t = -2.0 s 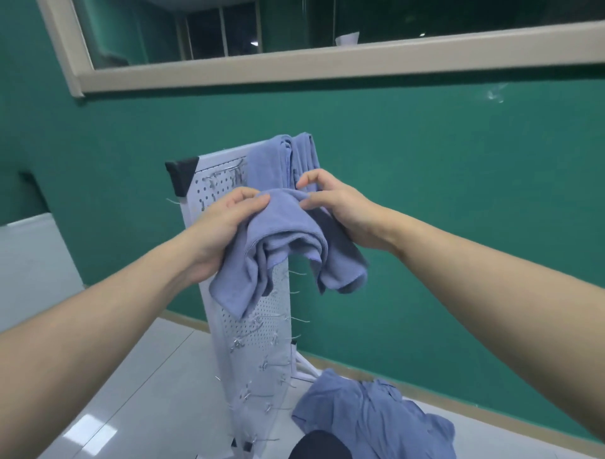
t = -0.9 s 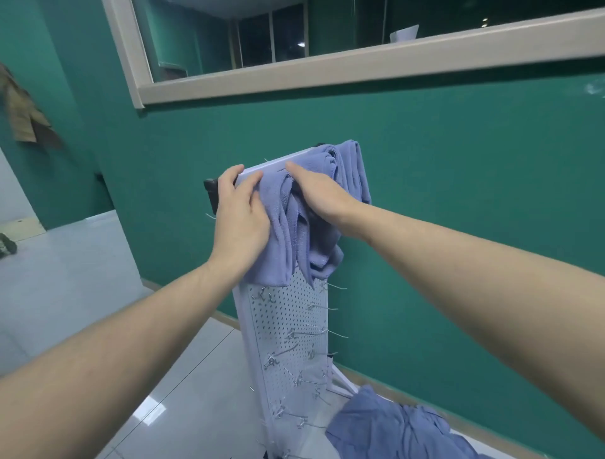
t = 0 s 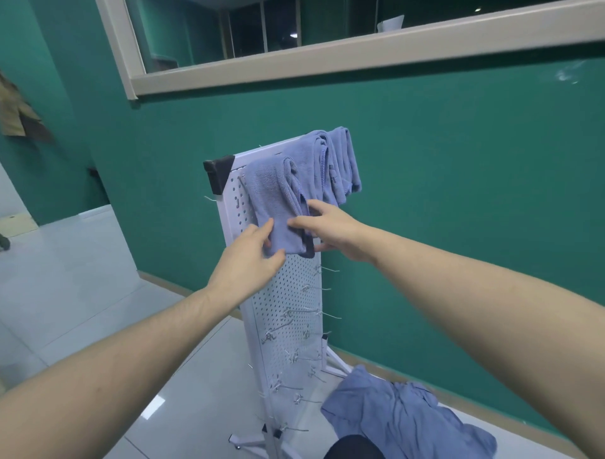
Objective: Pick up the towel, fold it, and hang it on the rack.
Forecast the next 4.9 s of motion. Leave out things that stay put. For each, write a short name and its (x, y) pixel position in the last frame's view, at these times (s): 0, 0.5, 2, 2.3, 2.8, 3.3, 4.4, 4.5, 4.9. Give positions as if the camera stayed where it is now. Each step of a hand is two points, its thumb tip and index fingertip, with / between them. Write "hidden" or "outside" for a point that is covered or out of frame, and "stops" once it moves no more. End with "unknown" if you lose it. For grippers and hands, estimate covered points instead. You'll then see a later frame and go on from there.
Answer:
blue towel: hidden hidden (364, 399) (374, 393) (422, 396) (449, 400) (464, 412) (460, 407) (449, 404)
left hand: (282, 248)/(275, 220) (379, 311)/(376, 311) (381, 429)/(368, 414) (385, 410)/(386, 415) (414, 384)/(421, 383) (439, 379)/(446, 376) (449, 360)/(451, 374) (440, 353)/(439, 369) (415, 344)/(412, 357)
right hand: (287, 223)/(292, 215) (410, 290)/(407, 289) (424, 439)/(421, 434) (425, 431)/(421, 428) (439, 395)/(441, 391) (476, 387)/(475, 387) (461, 391)/(478, 394) (463, 401)/(486, 408) (487, 410)/(516, 419)

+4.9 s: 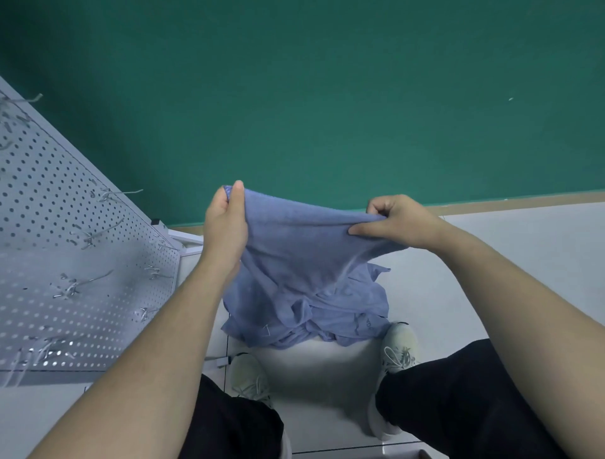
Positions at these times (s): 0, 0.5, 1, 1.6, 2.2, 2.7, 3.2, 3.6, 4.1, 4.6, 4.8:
blue towel: (302, 246) (304, 240) (305, 242) (322, 248) (313, 246) (314, 253) (326, 249) (328, 249) (319, 233) (317, 240) (328, 228)
left hand: (237, 183)/(236, 207) (244, 200)/(241, 203) (247, 195)/(251, 206) (315, 200)/(319, 199) (305, 199)/(307, 200) (311, 199)/(317, 201) (314, 199)/(322, 202) (322, 203)/(327, 208) (288, 192)/(291, 201) (284, 194)/(285, 195) (288, 185)/(289, 186)
right hand: (349, 229)/(382, 225) (377, 196)/(403, 198) (369, 191)/(400, 198) (340, 199)/(324, 190) (333, 196)/(329, 198) (320, 198)/(317, 205) (322, 201)/(342, 211) (325, 200)/(356, 216) (349, 199)/(351, 199) (356, 192)/(375, 199) (368, 177)/(392, 182)

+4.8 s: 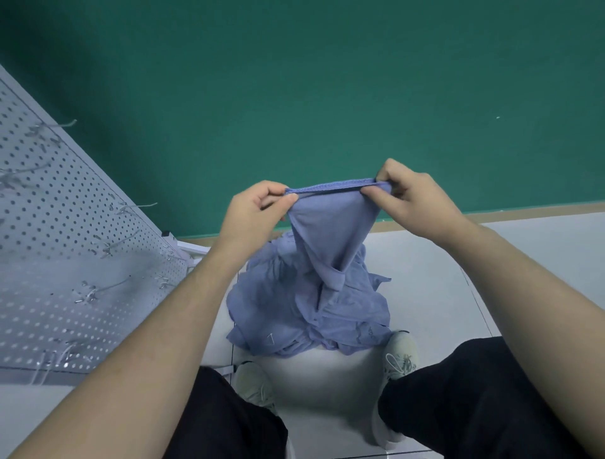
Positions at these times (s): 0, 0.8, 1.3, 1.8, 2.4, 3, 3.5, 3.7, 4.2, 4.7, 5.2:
blue towel: (329, 237) (371, 189) (358, 202) (428, 237) (344, 247) (406, 308) (320, 243) (318, 248) (388, 291) (330, 241) (345, 283)
left hand: (292, 198)/(293, 199) (272, 30)/(268, 35) outside/(356, 6) (373, 74)/(398, 53) (266, 80)/(282, 68) (358, 161)/(373, 156) (267, 58)/(285, 60) (244, 104)/(267, 102) (331, 194)/(343, 173) (268, 124)/(279, 124) (279, 136)/(289, 141)
right hand: (363, 190)/(385, 194) (449, 9)/outside outside outside (423, 76)/(431, 119) (466, 37)/(455, 17) (391, 122)/(344, 210) (402, 96)/(381, 149) (430, 72)/(406, 133) (399, 126)/(411, 155) (420, 105)/(388, 129)

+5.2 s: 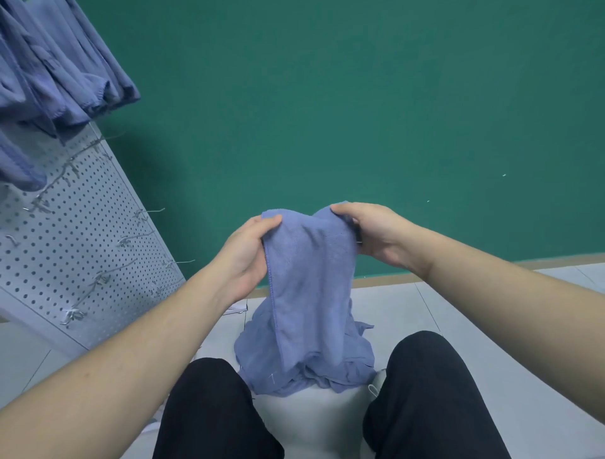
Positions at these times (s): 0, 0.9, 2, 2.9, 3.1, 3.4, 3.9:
blue towel: (310, 279) (320, 268) (321, 283) (309, 275) (305, 274) (308, 265) (305, 270)
left hand: (282, 220)/(286, 221) (289, 236)/(292, 214) (299, 245)/(300, 247) (276, 192)/(274, 208) (283, 202)/(277, 213) (287, 218)/(283, 212) (294, 208)/(287, 213)
right hand: (331, 209)/(324, 216) (343, 208)/(333, 195) (344, 243)/(349, 242) (313, 214)/(309, 213) (312, 228)/(313, 212) (316, 212)/(319, 205) (300, 214)/(311, 217)

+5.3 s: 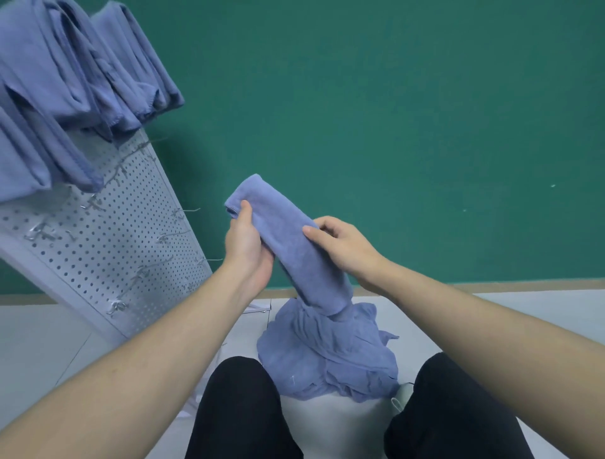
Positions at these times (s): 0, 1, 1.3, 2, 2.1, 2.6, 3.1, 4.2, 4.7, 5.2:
blue towel: (293, 246) (252, 222) (233, 207) (207, 164) (202, 156) (185, 151) (172, 162) (179, 172) stops
left hand: (243, 203)/(264, 204) (235, 194)/(233, 199) (221, 169)/(229, 173) (195, 140)/(190, 146) (188, 132)/(183, 137) (156, 133)/(151, 132) (158, 151)/(139, 152) (272, 248)/(271, 242) (308, 314)/(311, 311) (312, 336)/(306, 333)
right hand: (304, 227)/(302, 235) (216, 186)/(233, 195) (221, 157)/(229, 161) (222, 141)/(202, 127) (216, 133)/(196, 120) (181, 123)/(174, 123) (179, 149)/(177, 163) (303, 245)/(303, 250) (336, 309)/(332, 308) (339, 336)/(341, 322)

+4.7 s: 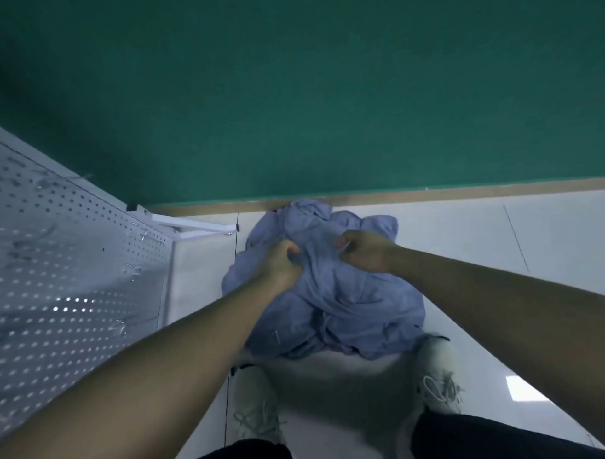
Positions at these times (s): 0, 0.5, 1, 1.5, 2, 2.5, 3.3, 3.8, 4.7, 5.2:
blue towel: (336, 274) (329, 257) (332, 272) (356, 308) (379, 312) (448, 404) (427, 403) (387, 351) (382, 323) (376, 324)
left hand: (295, 262)/(300, 255) (302, 278)/(293, 273) (316, 241)/(307, 228) (319, 237)/(329, 215) (251, 229)/(264, 237) (445, 338)/(452, 209) (413, 296)/(418, 253) (280, 199)/(286, 223) (245, 238)/(251, 173) (265, 243)/(244, 192)
right hand: (344, 253)/(337, 247) (345, 279)/(347, 255) (325, 268)/(323, 254) (357, 220)/(352, 230) (456, 265)/(453, 270) (416, 268)/(416, 250) (416, 269)/(422, 298) (444, 290)/(444, 290) (519, 218)/(507, 231) (465, 215)/(531, 237)

